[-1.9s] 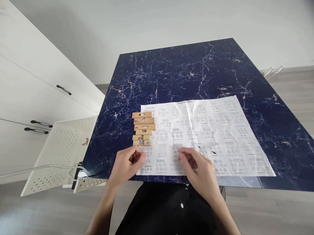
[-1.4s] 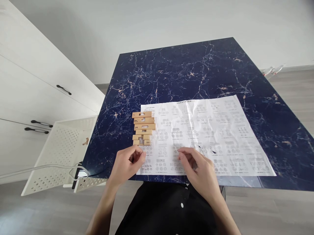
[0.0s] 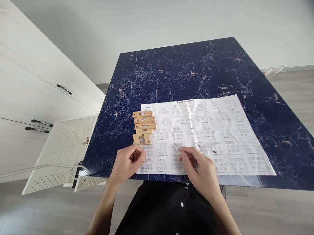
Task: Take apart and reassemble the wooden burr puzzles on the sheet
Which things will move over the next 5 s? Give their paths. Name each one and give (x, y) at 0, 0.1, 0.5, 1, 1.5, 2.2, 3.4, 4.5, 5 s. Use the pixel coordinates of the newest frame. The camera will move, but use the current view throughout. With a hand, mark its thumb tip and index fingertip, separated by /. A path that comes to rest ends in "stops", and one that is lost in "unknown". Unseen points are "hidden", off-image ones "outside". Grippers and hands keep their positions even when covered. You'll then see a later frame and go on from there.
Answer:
left hand: (144, 152)/(140, 160) (144, 152)/(140, 160) (140, 140)/(137, 148) (145, 124)/(146, 114) (146, 126)/(148, 114) (148, 126)/(146, 111) (149, 127)/(146, 109) (150, 126)/(148, 113) (151, 126)/(148, 114)

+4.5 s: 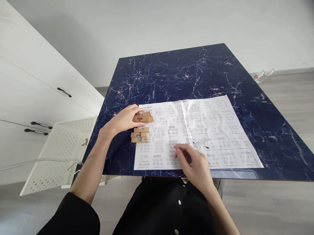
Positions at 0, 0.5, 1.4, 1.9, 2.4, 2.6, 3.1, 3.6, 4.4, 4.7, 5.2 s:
slotted wooden puzzle piece marked 2: (145, 120) (145, 120) (145, 119) (157, 120) (179, 148) (181, 147) (181, 147) (180, 147) (181, 147) (186, 142) (205, 132)
notched wooden puzzle piece marked 3: (141, 116) (141, 114) (142, 113) (150, 113) (172, 134) (170, 130) (169, 127) (170, 128) (175, 126) (176, 123) (180, 130)
darker notched wooden puzzle piece: (144, 117) (144, 118) (143, 117) (153, 115) (178, 138) (175, 133) (174, 132) (174, 134) (167, 145) stops
left hand: (147, 125)/(145, 113) (148, 124)/(145, 115) (147, 124)/(143, 117) (158, 120)/(154, 115) (185, 143)/(176, 144) (180, 134)/(174, 139) (176, 125)/(179, 134) (175, 126)/(177, 133) (173, 127)/(179, 126) (172, 125)/(178, 121) (175, 130)/(181, 126)
right hand: (178, 151)/(174, 151) (178, 151)/(174, 151) (178, 151)/(173, 151) (178, 150)/(174, 151) (188, 143)/(185, 147) (191, 144)/(189, 147) (190, 145)/(188, 148) (189, 145)/(187, 148) (188, 145)/(187, 148) (194, 144)/(194, 145) (206, 143)/(205, 135)

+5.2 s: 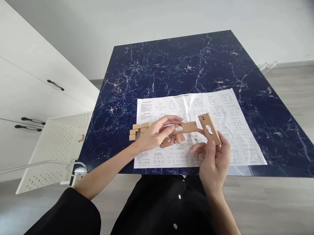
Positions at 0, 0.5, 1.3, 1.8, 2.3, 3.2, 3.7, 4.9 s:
slotted wooden puzzle piece marked 2: (210, 129) (202, 130) (201, 128) (200, 128) (200, 129) (196, 128) (200, 132) (200, 131)
notched wooden puzzle piece marked 3: (184, 128) (189, 132) (187, 130) (187, 130) (187, 131) (184, 131) (187, 139) (189, 135)
left hand: (178, 127)/(184, 122) (182, 133)/(189, 127) (182, 132)/(186, 125) (182, 131)/(186, 125) (183, 132)/(187, 126) (183, 132)/(186, 127) (187, 140)/(194, 133) (185, 141)/(187, 150)
right hand: (210, 141)/(210, 132) (204, 140)/(204, 129) (199, 143)/(202, 126) (198, 143)/(202, 126) (197, 143)/(201, 126) (194, 145)/(198, 125) (204, 144)/(205, 130) (203, 144)/(205, 130)

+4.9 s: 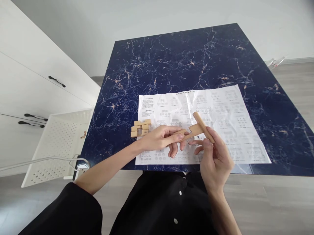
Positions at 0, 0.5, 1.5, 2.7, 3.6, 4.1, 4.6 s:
slotted wooden puzzle piece marked 2: (203, 127) (202, 128) (203, 127) (194, 132) (195, 133) (206, 133) (206, 133)
notched wooden puzzle piece marked 3: (191, 132) (190, 132) (191, 132) (193, 133) (194, 133) (202, 136) (202, 136)
darker notched wooden puzzle piece: (170, 140) (170, 140) (170, 140) (170, 140) (170, 140) (170, 140) (180, 135)
left hand: (188, 137)/(189, 147) (187, 137)/(186, 146) (189, 137)/(194, 142) (196, 142)/(195, 147) (196, 141)/(195, 147) (184, 134)/(184, 131) (187, 141)/(180, 131)
right hand: (206, 141)/(208, 127) (204, 142)/(204, 129) (204, 142)/(207, 128) (199, 142)/(198, 133) (199, 141)/(198, 134) (208, 142)/(210, 133) (207, 142)/(210, 133)

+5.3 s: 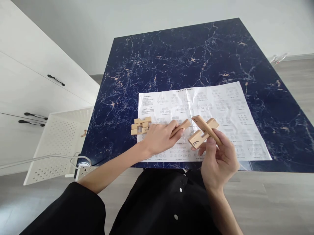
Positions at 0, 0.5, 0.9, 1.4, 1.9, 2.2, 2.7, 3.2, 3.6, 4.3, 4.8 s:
slotted wooden puzzle piece marked 2: (207, 130) (202, 130) (190, 130) (190, 131) (187, 131) (184, 130) (182, 133) (192, 137) (193, 137) (198, 135) (197, 134)
notched wooden puzzle piece marked 3: (203, 134) (199, 133) (189, 134) (189, 135) (188, 135) (186, 135) (183, 135) (185, 137) (185, 137) (190, 140) (191, 141)
darker notched wooden puzzle piece: (180, 128) (175, 119) (175, 119) (175, 119) (172, 120) (172, 122) (173, 124) (178, 126) (183, 127) (188, 127) (191, 127)
left hand: (183, 130)/(175, 134) (175, 115)/(182, 112) (175, 117)/(188, 114) (177, 109)/(181, 130) (169, 108)/(167, 137) (173, 109)/(168, 133) (180, 116)/(175, 132) unknown
right hand: (209, 139)/(212, 131) (204, 139)/(206, 131) (196, 139)/(194, 132) (197, 140)/(196, 133) (195, 140)/(192, 134) (195, 141)/(189, 134) (192, 141)/(186, 133) (193, 141)/(192, 135) (193, 141)/(191, 135) (197, 140)/(197, 133) (198, 140)/(199, 134)

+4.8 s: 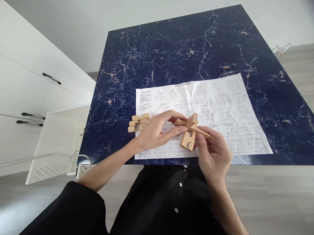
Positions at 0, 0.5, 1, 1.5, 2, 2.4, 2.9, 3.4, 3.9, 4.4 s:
slotted wooden puzzle piece marked 2: (196, 129) (194, 130) (193, 132) (192, 134) (193, 131) (193, 132) (191, 133) (185, 124) (181, 134) (185, 131)
notched wooden puzzle piece marked 3: (189, 136) (188, 137) (185, 138) (183, 137) (187, 138) (187, 139) (188, 135) (183, 125) (180, 132) (184, 132)
darker notched wooden puzzle piece: (189, 123) (189, 124) (187, 126) (187, 128) (195, 128) (196, 130) (194, 129) (189, 121) (184, 133) (190, 130)
left hand: (189, 129)/(189, 122) (188, 128)/(187, 126) (186, 127)/(189, 124) (187, 127)/(187, 123) (190, 168)/(201, 116) (188, 165)/(198, 114) (190, 162)/(196, 113) (190, 151)/(188, 105) (189, 153)/(190, 105) (187, 156)/(191, 108)
right hand: (197, 136)/(197, 129) (196, 135)/(194, 130) (193, 137)/(196, 143) (192, 138)/(194, 142) (196, 139)/(199, 142) (196, 140)/(199, 143) (194, 141)/(196, 144) (195, 135)/(194, 130) (192, 136)/(187, 135) (196, 137)/(192, 134)

